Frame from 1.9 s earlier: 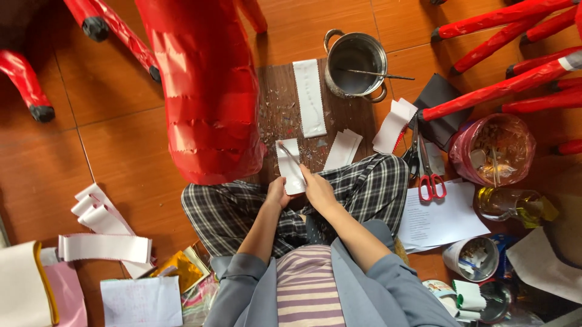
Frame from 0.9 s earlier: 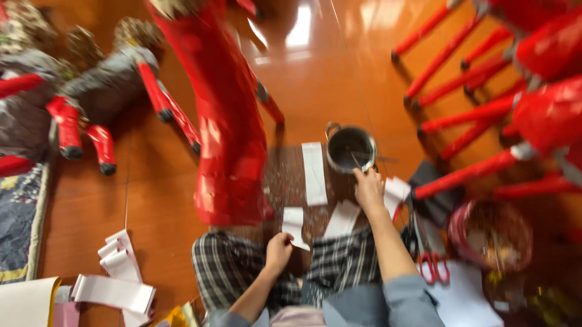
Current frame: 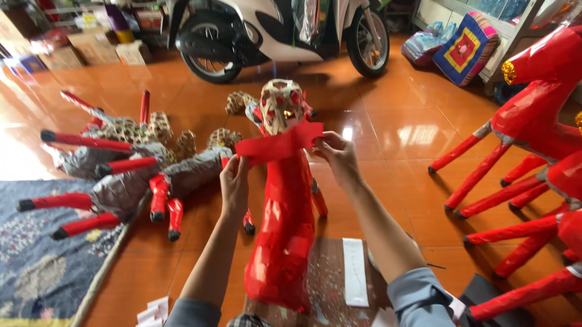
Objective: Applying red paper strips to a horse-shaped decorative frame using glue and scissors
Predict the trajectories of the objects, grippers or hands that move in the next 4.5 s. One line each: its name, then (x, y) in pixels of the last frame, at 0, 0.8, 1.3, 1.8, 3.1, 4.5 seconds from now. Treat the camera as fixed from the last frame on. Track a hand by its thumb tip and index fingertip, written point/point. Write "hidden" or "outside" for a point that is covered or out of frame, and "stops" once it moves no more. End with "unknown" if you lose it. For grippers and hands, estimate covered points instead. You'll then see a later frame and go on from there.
left hand: (243, 155)/(251, 158) (259, 123)/(265, 129) (265, 126)/(264, 126) (253, 134)/(253, 126) (258, 129)/(280, 126) outside/(292, 326)
right hand: (316, 141)/(315, 140) (306, 129)/(303, 133) (302, 129)/(301, 133) (310, 132)/(311, 120) (308, 154)/(300, 124) outside/(440, 323)

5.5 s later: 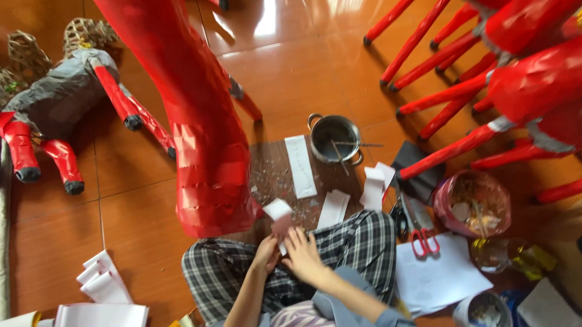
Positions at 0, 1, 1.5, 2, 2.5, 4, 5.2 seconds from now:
thin wooden glue brush: (340, 158) (323, 161) (319, 207) (283, 210) (295, 252) (298, 212) hidden
red paper strip with white back: (280, 221) (292, 197) (286, 214) (288, 216) (292, 215) (284, 219) (205, 127)
left hand: (283, 233)/(285, 233) (285, 212)/(286, 190) (282, 224)/(275, 221) (285, 226)/(283, 228) (287, 226)/(282, 229) (279, 249)/(287, 239) (140, 159)/(139, 158)
right hand: (283, 259)/(286, 237) (326, 186)/(325, 179) (326, 212)/(319, 205) (301, 231)/(295, 220) (318, 271)/(311, 264) (313, 236)/(305, 220) (274, 87)/(271, 93)

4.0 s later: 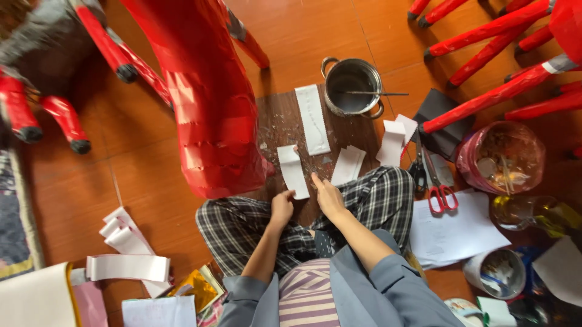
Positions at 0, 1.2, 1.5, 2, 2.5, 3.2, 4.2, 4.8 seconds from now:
thin wooden glue brush: (306, 164) hidden hidden hidden (381, 112) stops
red paper strip with white back: (293, 172) (189, 46) outside outside outside outside outside outside
left hand: (288, 201)/(296, 191) (104, 96)/(103, 94) outside outside outside outside outside outside
right hand: (323, 189)/(314, 173) outside/(264, 2) outside outside outside outside outside outside

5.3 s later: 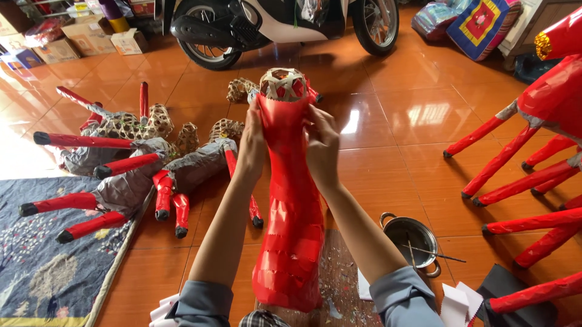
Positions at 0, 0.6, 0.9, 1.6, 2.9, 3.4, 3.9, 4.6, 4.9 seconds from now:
red paper horse with woven bamboo head: (293, 200) (293, 200) (293, 200) (293, 200) (288, 194) (285, 187) (299, 185) (311, 202) (315, 186)
left hand: (250, 107)/(253, 95) (246, 103)/(258, 89) (225, 155)/(233, 145) (264, 312)/(268, 310) (266, 213)/(275, 214) (270, 323)/(278, 323) (312, 302)/(322, 298) (329, 178)/(334, 167) (340, 63)/(339, 45)
right hand: (309, 127)/(309, 103) (312, 129)/(307, 92) (338, 172)/(342, 151) (336, 310)/(329, 304) (328, 232)/(329, 213) (338, 323)/(340, 324) (350, 282)/(344, 280) (322, 195)/(319, 171) (345, 187)/(341, 172)

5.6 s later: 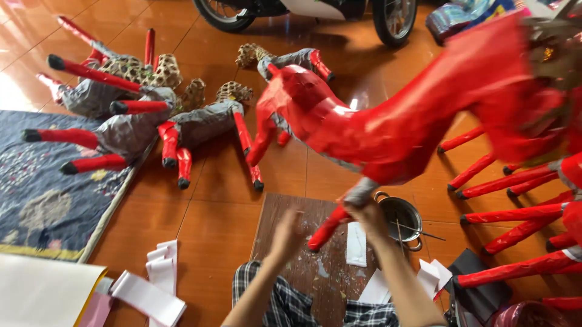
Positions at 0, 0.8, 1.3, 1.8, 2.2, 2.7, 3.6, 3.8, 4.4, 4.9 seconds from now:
red paper horse with woven bamboo head: (391, 127) (361, 147) (326, 157) (326, 151) (327, 148) (324, 154) stops
left hand: (304, 219)/(299, 203) (315, 242)/(312, 223) (287, 237)/(283, 219) (284, 232)/(281, 217) (286, 214)/(279, 190) (290, 207)/(291, 190) (293, 275)/(295, 272) (284, 268)/(285, 264) stops
right hand: (340, 200)/(346, 196) (357, 229)/(377, 204) (330, 231)/(337, 220) (331, 229)/(341, 212) (381, 153)/(378, 136) (331, 108)/(336, 77) (332, 296)/(330, 287) (345, 277)/(342, 272) (378, 290)/(386, 282) (377, 283)/(377, 281)

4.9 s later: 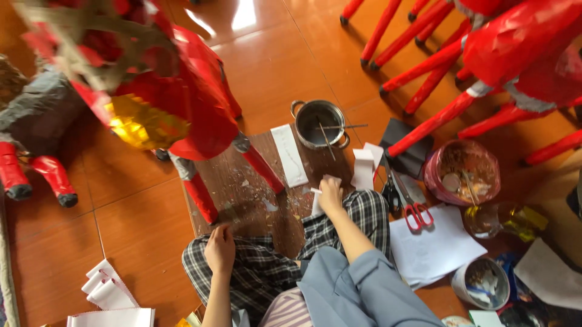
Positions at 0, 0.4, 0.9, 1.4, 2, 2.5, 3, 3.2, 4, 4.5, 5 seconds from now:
thin wooden glue brush: (326, 141) (326, 141) (324, 135) (326, 132) (310, 151) (331, 198) (255, 189) (266, 203) (273, 206) (277, 200) (273, 205)
red paper strip with white back: (318, 200) (282, 231) (258, 216) (249, 207) (249, 202) (254, 201) (255, 203) (259, 203) (260, 206) (265, 209) (264, 210)
left hand: (228, 229)/(229, 227) (276, 242)/(271, 219) (264, 227)/(268, 223) (265, 221)/(256, 213) (260, 218)/(251, 211) (264, 216)/(257, 212) (265, 223)/(255, 217) (268, 222)/(268, 218) (267, 223)/(268, 223) (269, 227)/(268, 227) (270, 227)/(269, 226)
right hand: (321, 191)/(321, 189) (279, 223)/(276, 220) (316, 150)/(317, 147) (335, 161)/(333, 145) (315, 171)/(305, 175) (324, 196)/(315, 195) (266, 203)/(258, 197) (276, 216)/(266, 208) (289, 223)/(279, 212) (288, 217)/(279, 202) (289, 224)/(280, 210)

